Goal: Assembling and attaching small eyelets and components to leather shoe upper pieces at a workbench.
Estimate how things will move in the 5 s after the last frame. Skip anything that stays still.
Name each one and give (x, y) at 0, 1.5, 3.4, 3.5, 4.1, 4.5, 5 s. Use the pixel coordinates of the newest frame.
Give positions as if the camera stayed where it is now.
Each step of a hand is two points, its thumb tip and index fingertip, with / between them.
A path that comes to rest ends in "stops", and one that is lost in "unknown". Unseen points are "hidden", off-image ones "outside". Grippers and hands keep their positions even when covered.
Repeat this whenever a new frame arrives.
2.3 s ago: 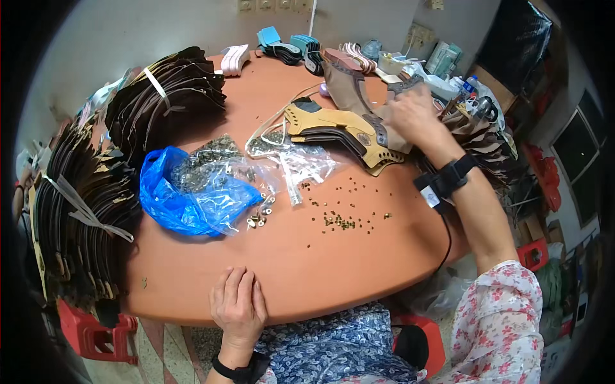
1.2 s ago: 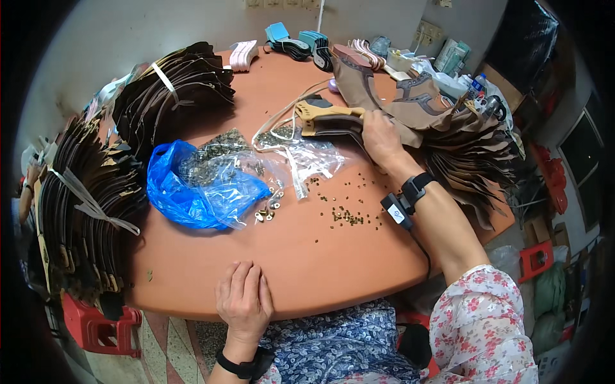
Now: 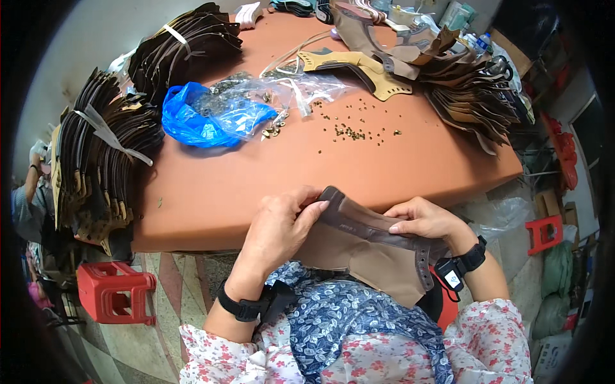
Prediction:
brown leather shoe upper with tan lining: (363, 252) (357, 244) (335, 246) (335, 246) (338, 248) (343, 246) (353, 241)
left hand: (321, 205)/(319, 197) (317, 208)/(318, 204) (321, 205)/(327, 201) (321, 205)/(327, 201) (319, 205)/(325, 199) (316, 214)/(320, 209) (317, 215)/(321, 210)
right hand: (392, 232)/(381, 226) (372, 125)/(371, 122) (340, 204)/(343, 198) (339, 204)/(342, 197) (330, 197)/(337, 198) (335, 196)/(342, 195) (366, 106)/(366, 104)

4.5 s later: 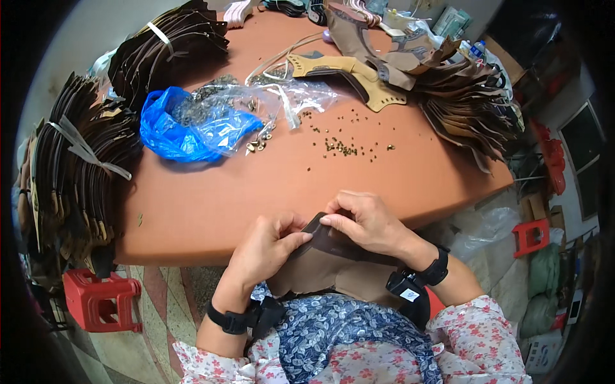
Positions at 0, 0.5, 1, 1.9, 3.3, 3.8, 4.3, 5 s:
brown leather shoe upper with tan lining: (334, 267) (344, 261) (343, 261) (320, 265) stops
left hand: (306, 235)/(310, 229) (307, 235)/(311, 230) (307, 235)/(310, 228) (310, 229)/(316, 217) (311, 228)/(316, 214) unknown
right hand: (327, 217)/(333, 215) (361, 117)/(360, 115) (358, 122)/(357, 119) (328, 222)/(326, 218) stops

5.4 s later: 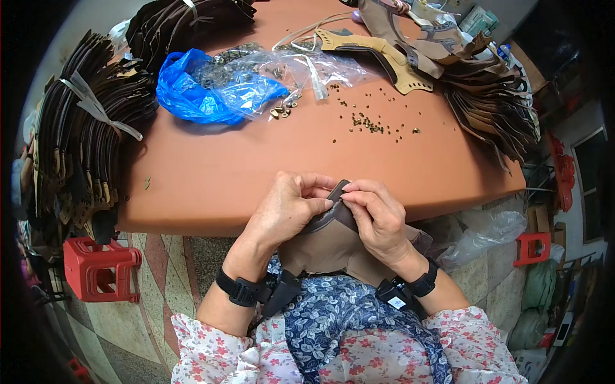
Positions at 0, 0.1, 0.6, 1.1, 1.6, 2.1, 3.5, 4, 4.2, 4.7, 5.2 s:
right hand: (348, 202)/(349, 196) (349, 202)/(349, 197) (354, 206)/(351, 196) (350, 211)/(348, 199) (345, 217)/(342, 204) (346, 208)/(346, 201) (353, 203)/(355, 199) (348, 206)/(351, 202) (347, 206)/(349, 201) (346, 216)/(342, 203) (357, 207)/(357, 189)

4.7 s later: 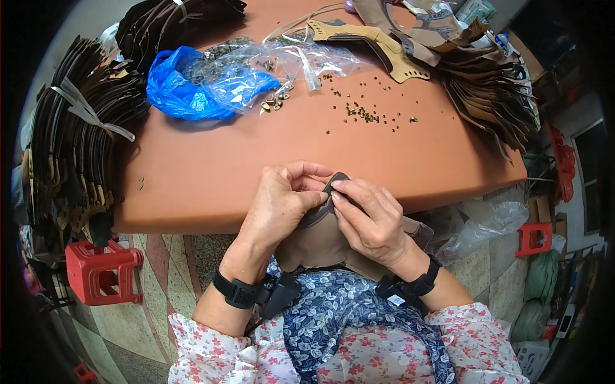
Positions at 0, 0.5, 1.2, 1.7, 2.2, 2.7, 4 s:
brown leather shoe upper with tan lining: (327, 240) (336, 239) (343, 239) (341, 247) (344, 260) (349, 254) (328, 232)
left hand: (327, 194)/(329, 173) (325, 194)/(326, 173) (328, 199)/(332, 194) (321, 207)/(323, 202) (320, 226)/(325, 216) (302, 230)/(305, 222) (313, 201)/(316, 200)
right hand: (342, 210)/(338, 196) (354, 200)/(353, 181) (347, 191)/(347, 189) (343, 203)/(344, 196) (366, 228)/(367, 205) (398, 245)/(395, 239) (407, 122)/(404, 124)

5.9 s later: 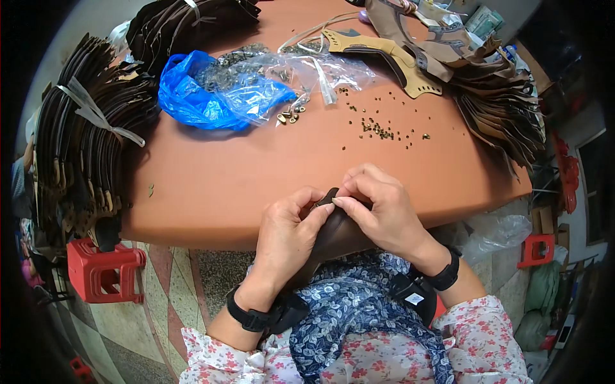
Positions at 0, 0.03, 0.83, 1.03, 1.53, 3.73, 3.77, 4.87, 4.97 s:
brown leather shoe upper with tan lining: (332, 238) (332, 238) (341, 238) (343, 235) (340, 237) (317, 246) (317, 247) (326, 244) (326, 248)
right hand: (342, 200)/(348, 195) (342, 201)/(347, 195) (392, 119)/(389, 117) (388, 104)/(390, 100) (398, 113)/(402, 110) (342, 212)/(345, 208) (342, 212)/(345, 208) (338, 214)/(339, 209) (335, 220)/(338, 211)

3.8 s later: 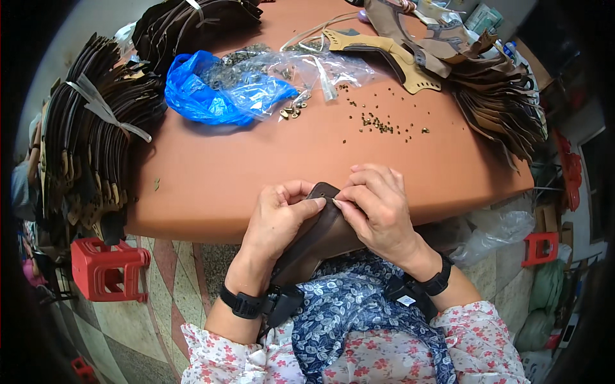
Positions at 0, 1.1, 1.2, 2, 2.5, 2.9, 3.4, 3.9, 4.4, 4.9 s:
brown leather shoe upper with tan lining: (319, 238) (328, 236) (328, 240) outside (452, 46) (446, 42) stops
brown leather shoe upper with tan lining: (386, 52) (386, 52) (386, 52) (386, 52) (386, 52) (386, 52) (377, 36) outside (340, 220) (368, 250)
left hand: (321, 201)/(326, 196) (323, 201)/(326, 197) (321, 202)/(324, 198) (269, 192)/(262, 156) (288, 190)/(286, 172) (291, 188)/(288, 171) (294, 192)/(289, 173) (295, 186)/(289, 167) (264, 188)/(243, 155) (307, 200)/(307, 198)
right hand: (342, 203)/(345, 199) (338, 205)/(340, 201) (335, 211)/(339, 203) (510, 5)/(512, 9) (484, 52)/(492, 48) (433, 23)/(440, 15) (397, 43)/(394, 40) outside (363, 198)/(352, 196) (366, 220)/(353, 209)

